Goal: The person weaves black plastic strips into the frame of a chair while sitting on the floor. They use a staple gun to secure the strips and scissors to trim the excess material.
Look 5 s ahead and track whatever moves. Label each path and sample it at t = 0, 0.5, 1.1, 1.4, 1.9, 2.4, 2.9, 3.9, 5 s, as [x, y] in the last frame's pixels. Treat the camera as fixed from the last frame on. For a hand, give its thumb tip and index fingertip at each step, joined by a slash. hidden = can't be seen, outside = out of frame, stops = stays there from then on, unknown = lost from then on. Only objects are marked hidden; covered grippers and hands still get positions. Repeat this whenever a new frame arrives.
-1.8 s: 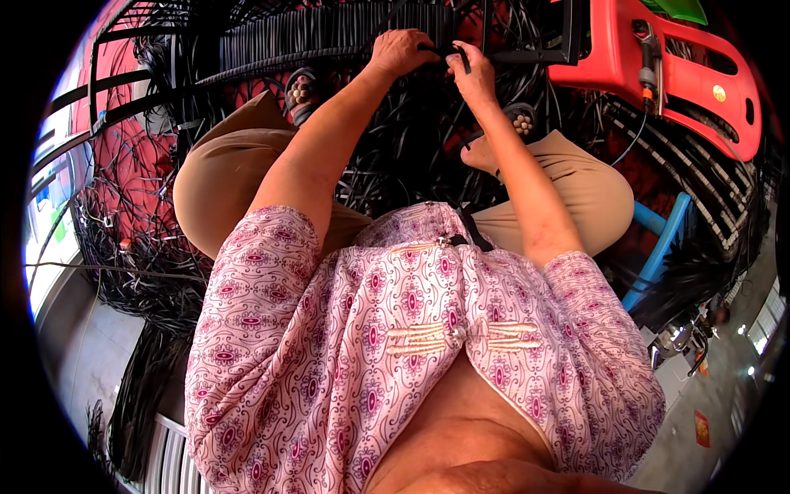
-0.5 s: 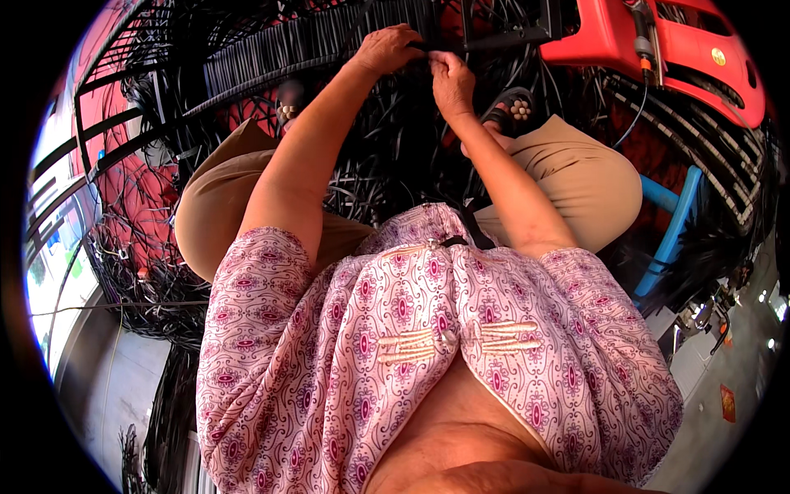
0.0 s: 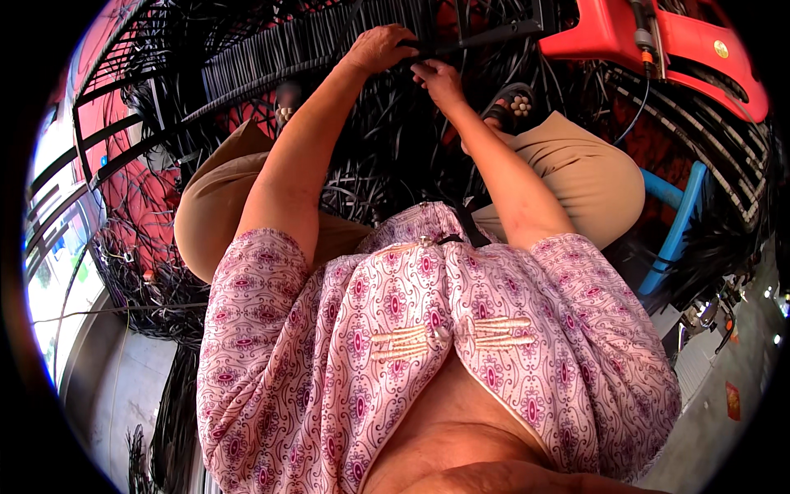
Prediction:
black metal chair frame with woven strips: [296, 43] [294, 49] [294, 50] [304, 45] [300, 44] [295, 39] [297, 44] [277, 6] [288, 7]
gray pneumatic staple gun: [647, 30] [647, 30] [647, 30] [647, 30] [647, 30] [647, 30] [647, 30] [639, 7] outside
black plastic strip: [422, 67] [434, 58] [418, 28] [426, 27] [429, 32] [423, 59] [430, 46] hidden hidden
left hand: [414, 51]/[413, 39] [417, 50]/[413, 38] [418, 49]/[410, 31] [428, 52]/[424, 33] [424, 50]/[422, 36] [418, 51]/[419, 37] [423, 48]/[423, 35] outside outside
right hand: [412, 66]/[413, 70] [427, 40]/[424, 49] [416, 22]/[423, 22] [424, 33]/[431, 33] [424, 20]/[424, 12] [417, 62]/[419, 63] [425, 38]/[423, 48] [642, 8]/[655, 14] outside

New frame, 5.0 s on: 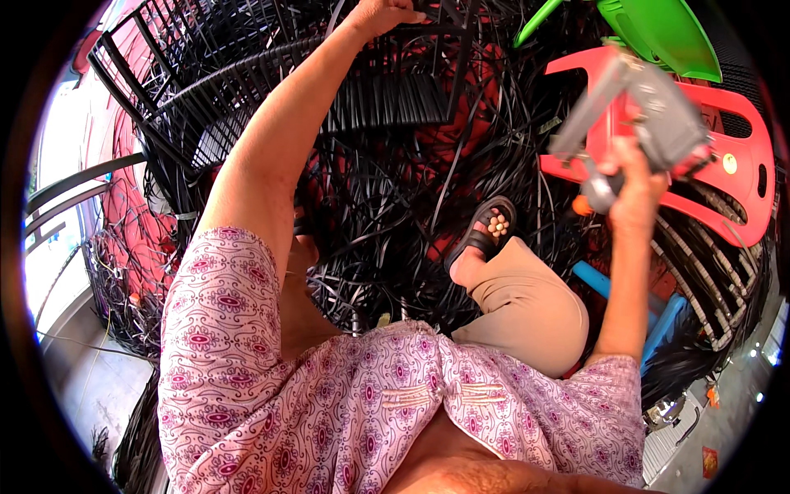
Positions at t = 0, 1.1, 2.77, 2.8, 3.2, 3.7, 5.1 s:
black metal chair frame with woven strips: [290, 86] [299, 79] [302, 73] [306, 64] [335, 32] [284, 70] [284, 59]
gray pneumatic staple gun: [642, 123] [450, 82] [660, 109] [654, 105] [653, 116] stops
pink-handled scissors: hidden [665, 171] [665, 171] [665, 171] [657, 154] [681, 172] [391, 14]
left hand: [416, 17]/[404, 22] [429, 21]/[421, 21] [428, 30]/[414, 27] [427, 30]/[412, 29] [422, 23]/[402, 28] outside outside/[407, 6]
right hand: [614, 138]/[618, 130] [446, 111]/[464, 78] [644, 100]/[666, 92] [643, 103]/[666, 96] [655, 162]/[659, 158] [682, 173]/[680, 183] [364, 51]/[363, 25]

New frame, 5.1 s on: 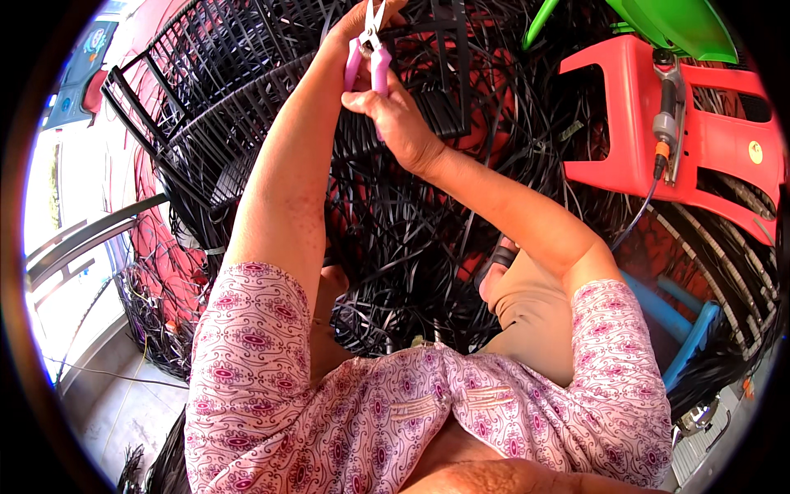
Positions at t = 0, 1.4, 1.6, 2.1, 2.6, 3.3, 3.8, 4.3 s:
black metal chair frame with woven strips: [284, 99] [285, 101] [286, 101] [289, 96] [286, 108] [300, 156] [294, 342] [310, 358]
pink-handled scissors: [369, 47] [438, 41] [438, 40] [445, 46] [717, 139] [685, 183] stops
left hand: outside/[398, 26] outside/[398, 24] outside/[398, 23] outside/[398, 23] [435, 61]/[407, 72] [449, 186]/[424, 179] [454, 335]/[440, 332] [433, 348]/[423, 333]
right hand: [348, 92]/[346, 61] [464, 60]/[461, 18] [466, 58]/[466, 24] [466, 64]/[469, 41] [689, 117]/[710, 127] [566, 129]/[631, 27] [451, 283]/[451, 268] [438, 314]/[453, 286]

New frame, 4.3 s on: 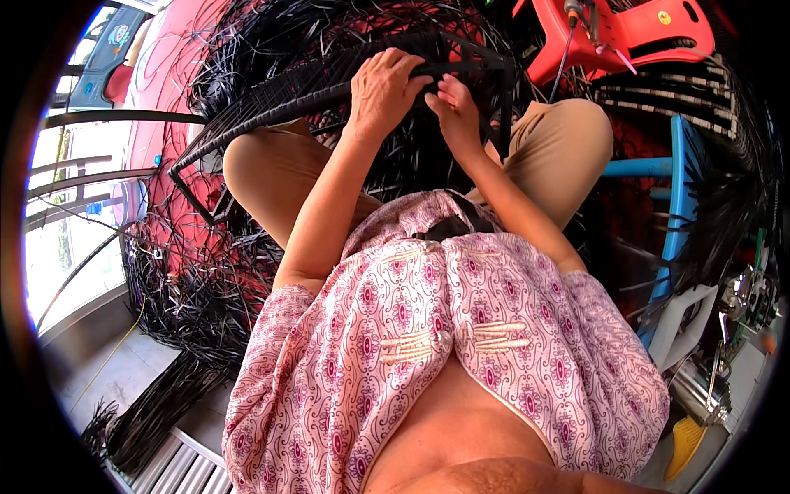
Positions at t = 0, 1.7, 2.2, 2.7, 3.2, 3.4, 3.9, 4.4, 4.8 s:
black metal chair frame with woven strips: [333, 93] [331, 98] [332, 91] [342, 76] [339, 76] [334, 78] stops
black plastic strip: [438, 84] hidden [434, 57] [440, 59] [444, 94] [437, 94] [567, 97] [545, 84] [445, 62]
left hand: [426, 78]/[418, 61] [437, 77]/[422, 66] [439, 87]/[418, 70] [446, 83]/[441, 64] [440, 79]/[438, 61] [436, 82]/[436, 62] [445, 81]/[439, 64] [449, 81]/[434, 66] [447, 88]/[428, 68]

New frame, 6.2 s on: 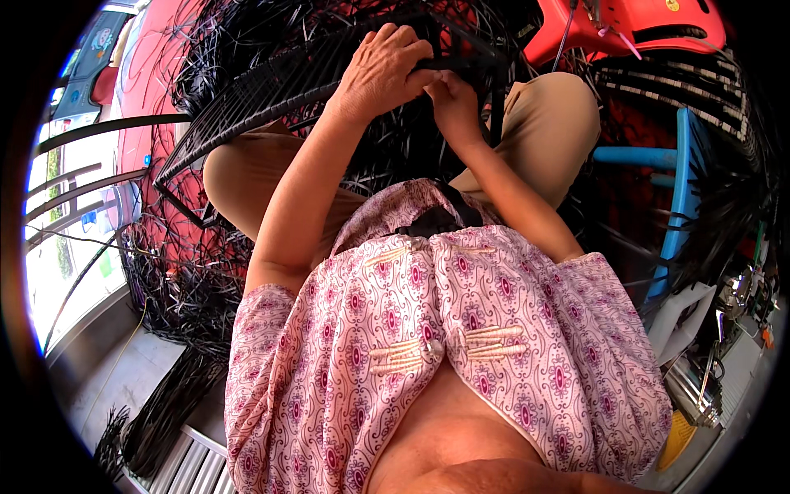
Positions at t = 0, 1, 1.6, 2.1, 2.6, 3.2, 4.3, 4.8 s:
black metal chair frame with woven strips: [309, 77] [310, 90] [341, 79] [346, 77] [327, 76] [312, 85] [315, 92] [315, 79]
black plastic strip: [438, 79] hidden [512, 122] [516, 116] [523, 109] [529, 103] [513, 90] [495, 90]
black plastic strip: hidden hidden hidden [673, 195] [674, 213] hidden [447, 35] [428, 52]
left hand: [433, 73]/[426, 52] [442, 77]/[424, 61] [412, 67]/[393, 64] [415, 72]/[395, 69] [420, 71]/[403, 61] [427, 70]/[413, 59] [428, 90]/[401, 68] [431, 96]/[407, 72]

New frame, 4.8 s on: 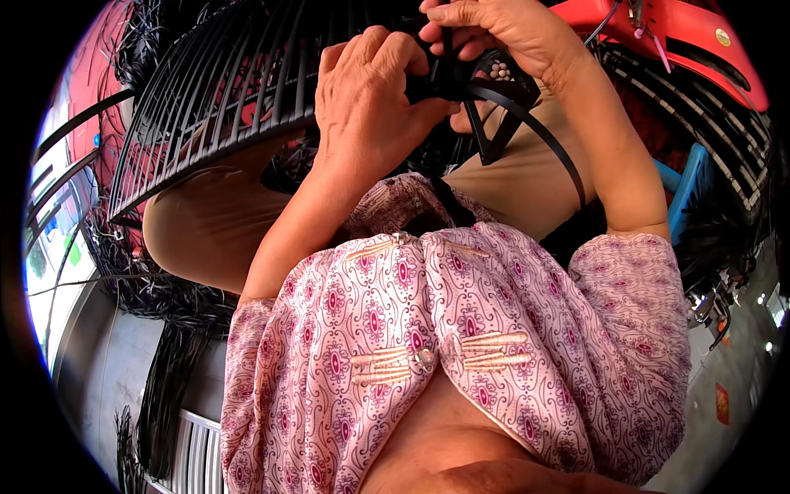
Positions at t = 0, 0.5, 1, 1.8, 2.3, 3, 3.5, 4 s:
black metal chair frame with woven strips: [278, 74] [295, 77] [315, 65] [320, 63] [299, 43] [333, 15] [322, 42] [331, 52]
black plastic strip: [531, 121] [527, 134] [522, 151] [519, 163] [530, 160] [530, 170] [521, 141] [519, 150]
black plastic strip: [446, 37] [448, 55] [450, 51] [450, 46] outside outside [407, 30] [412, 38]
left hand: [442, 103]/[416, 72] [450, 108]/[424, 87] [449, 109]/[459, 97] [441, 114]/[463, 96] [450, 115]/[466, 93] [448, 115]/[469, 98] [444, 118]/[458, 94] [439, 102]/[456, 83]
right hand: [437, 7]/[429, 15] [432, 28]/[435, 41] [434, 33]/[437, 41] [438, 34]/[441, 45] outside unknown

